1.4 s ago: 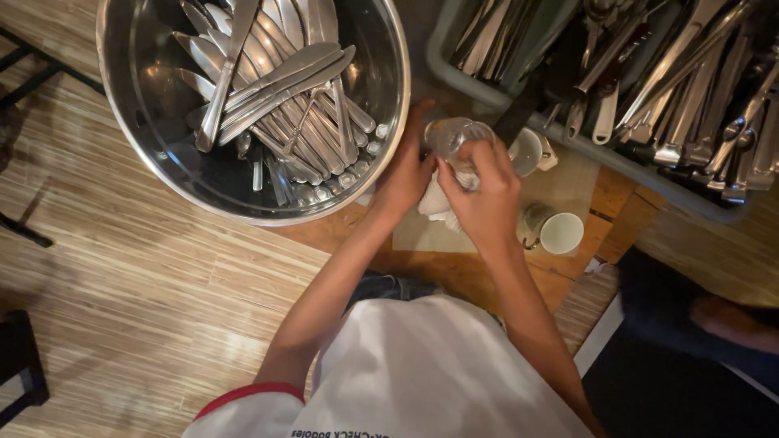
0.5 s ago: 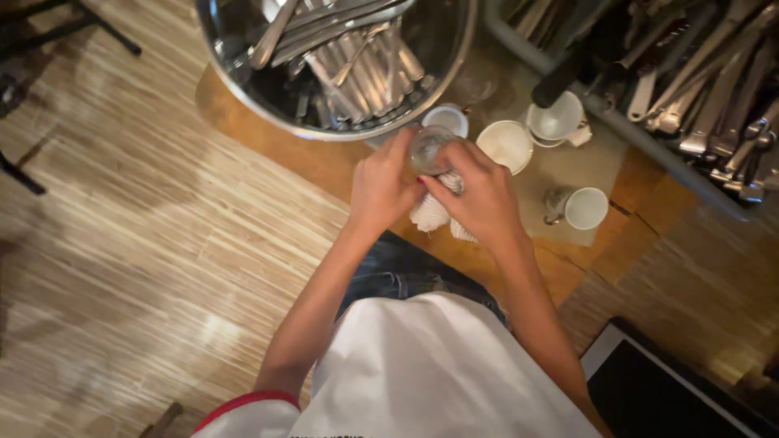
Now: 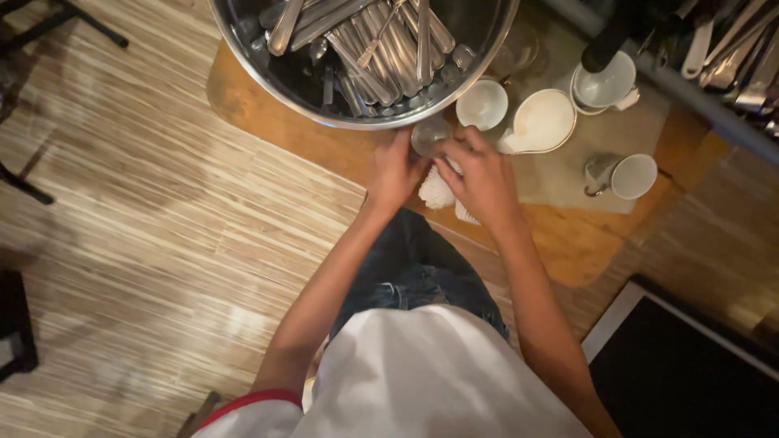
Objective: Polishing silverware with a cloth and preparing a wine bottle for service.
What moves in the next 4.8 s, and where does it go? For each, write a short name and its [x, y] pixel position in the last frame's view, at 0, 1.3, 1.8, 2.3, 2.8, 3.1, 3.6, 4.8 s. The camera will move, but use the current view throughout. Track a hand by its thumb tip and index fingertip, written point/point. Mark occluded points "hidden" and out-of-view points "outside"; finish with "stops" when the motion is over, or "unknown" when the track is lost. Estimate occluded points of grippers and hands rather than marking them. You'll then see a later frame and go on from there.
white ribbed cloth: [442, 190] [481, 184] [670, 211] outside [722, 122] [748, 141] [723, 119] [731, 120]
left hand: [430, 155]/[418, 119] [458, 185]/[475, 171] [633, 194]/[641, 188] [721, 187]/[738, 160] [706, 131]/[747, 91] [723, 124]/[754, 93] [723, 117]/[748, 93] [732, 122]/[757, 89]
right hand: [437, 163]/[437, 149] [496, 178]/[514, 151] [680, 218]/[730, 190] outside [707, 137]/[751, 103] [746, 146]/[774, 130] [710, 130]/[744, 108] [723, 134]/[748, 111]

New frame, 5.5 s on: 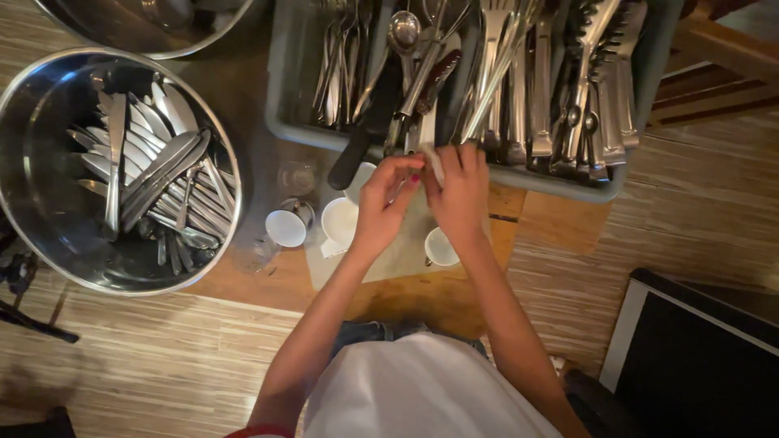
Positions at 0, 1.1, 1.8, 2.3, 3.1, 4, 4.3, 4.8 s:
white ribbed cloth: [432, 164] [469, 225] [468, 228] [471, 214] [530, 258] [703, 211] [707, 216] [699, 216]
left hand: [415, 180]/[419, 164] [451, 223]/[449, 205] [454, 245]/[478, 239] [456, 250]/[431, 202] [514, 267]/[511, 241] [692, 231]/[667, 201] [699, 235]/[678, 207] [691, 233]/[667, 208]
right hand: [429, 169]/[436, 156] [476, 237]/[500, 202] [485, 250]/[497, 222] [472, 246]/[492, 209] [527, 263]/[553, 233] [716, 192]/[728, 183] [722, 188]/[728, 185] [711, 193]/[721, 184]

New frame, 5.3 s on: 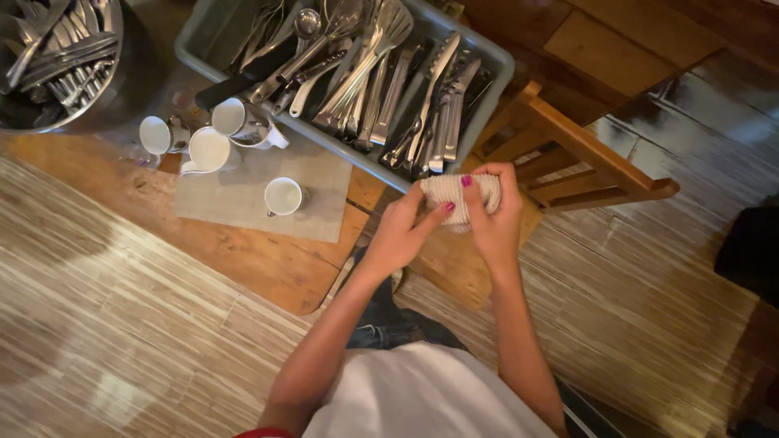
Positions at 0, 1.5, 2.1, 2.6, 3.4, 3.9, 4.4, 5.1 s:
white ribbed cloth: [460, 200] outside outside outside outside outside outside [322, 88]
dark wine bottle with pink foil top: hidden outside outside outside outside outside outside [296, 31]
left hand: [447, 205]/[440, 186] outside outside outside outside outside outside [327, 87]/[276, 15]
right hand: [467, 180]/[476, 175] outside outside outside outside outside outside [276, 32]/[278, 1]

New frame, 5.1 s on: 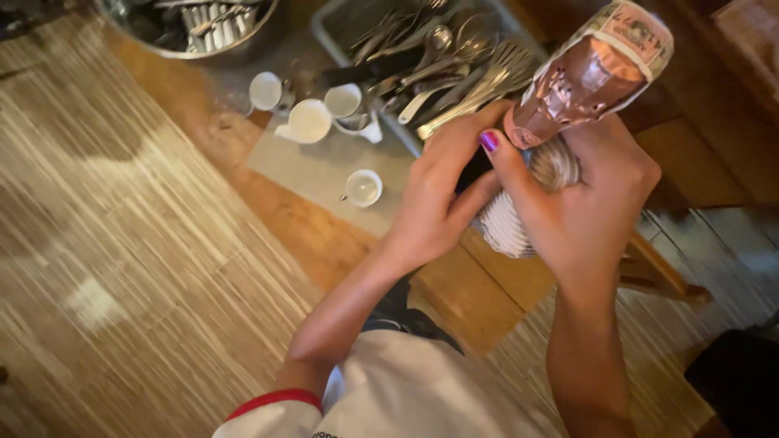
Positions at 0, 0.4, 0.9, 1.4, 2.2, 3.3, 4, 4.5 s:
white ribbed cloth: [526, 201] [368, 246] [226, 189] [245, 190] [263, 192] [334, 198] [303, 187] [315, 177]
dark wine bottle with pink foil top: [511, 140] [359, 188] [233, 146] [249, 155] [267, 160] [297, 170] [281, 159] [281, 157]
left hand: [500, 177]/[493, 115] [364, 217]/[350, 162] [240, 174]/[237, 128] [250, 173]/[252, 137] [268, 176]/[275, 143] [283, 176]/[288, 141] [270, 177]/[282, 130] [274, 172]/[287, 136]
right hand: [504, 143]/[522, 126] [343, 188]/[361, 178] [215, 148]/[230, 137] [240, 157]/[254, 150] [259, 159]/[276, 150] [331, 192]/[345, 187] [302, 182]/[309, 159] [313, 178]/[333, 163]

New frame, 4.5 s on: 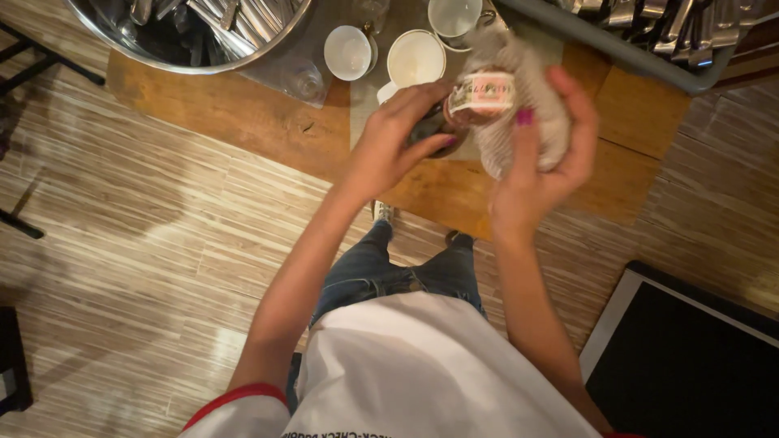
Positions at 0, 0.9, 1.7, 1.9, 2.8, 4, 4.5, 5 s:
white ribbed cloth: [523, 116] [494, 145] [492, 143] [482, 158] [472, 158] [460, 159] [474, 154] [456, 161]
left hand: [447, 139]/[447, 83] [447, 154]/[444, 85] [431, 159]/[434, 83] [440, 159]/[428, 78] [437, 158]/[435, 78] [428, 156]/[433, 87] [443, 149]/[448, 84] [421, 159]/[439, 77]
right hand: [518, 119]/[549, 82] [477, 143]/[505, 119] [476, 142]/[504, 120] [475, 158]/[499, 126] [479, 139]/[492, 124] [468, 140]/[491, 119] [494, 124]/[515, 103] [470, 146]/[491, 125]

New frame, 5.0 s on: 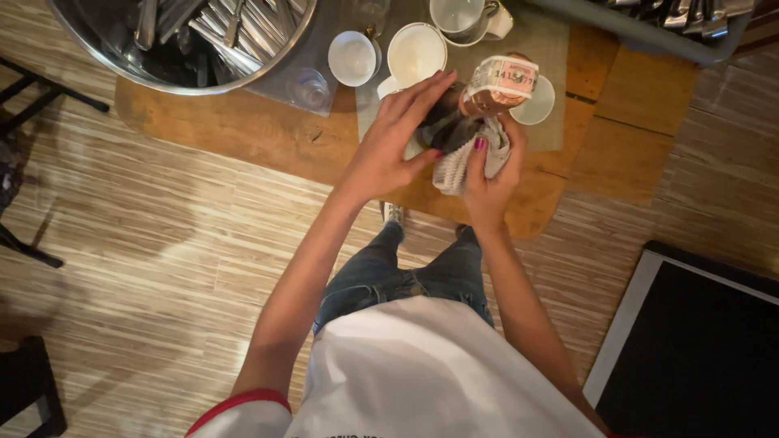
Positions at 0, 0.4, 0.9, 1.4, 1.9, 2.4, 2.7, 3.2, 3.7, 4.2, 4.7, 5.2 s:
white ribbed cloth: [470, 158] [485, 150] [468, 155] [488, 150] [465, 152] [469, 152] [465, 156] [474, 152] [477, 148] [481, 145] [483, 142] [478, 148]
left hand: [436, 160]/[451, 76] [449, 155]/[442, 78] [427, 141]/[441, 78] [445, 135]/[441, 78] [439, 138]/[424, 82] [445, 140]/[433, 75] [428, 132]/[432, 77] [437, 132]/[434, 78] [448, 131]/[435, 75] [451, 129]/[434, 75] [453, 129]/[435, 73] [457, 133]/[437, 70]
right hand: [483, 141]/[503, 118] [501, 127]/[521, 97] [483, 143]/[505, 117] [501, 120]/[518, 95] [484, 125]/[508, 101] [487, 126]/[506, 103] [485, 135]/[510, 108] [493, 131]/[515, 105] [492, 129]/[513, 108] [500, 125]/[519, 96] [497, 119]/[518, 95] [489, 129]/[510, 102]

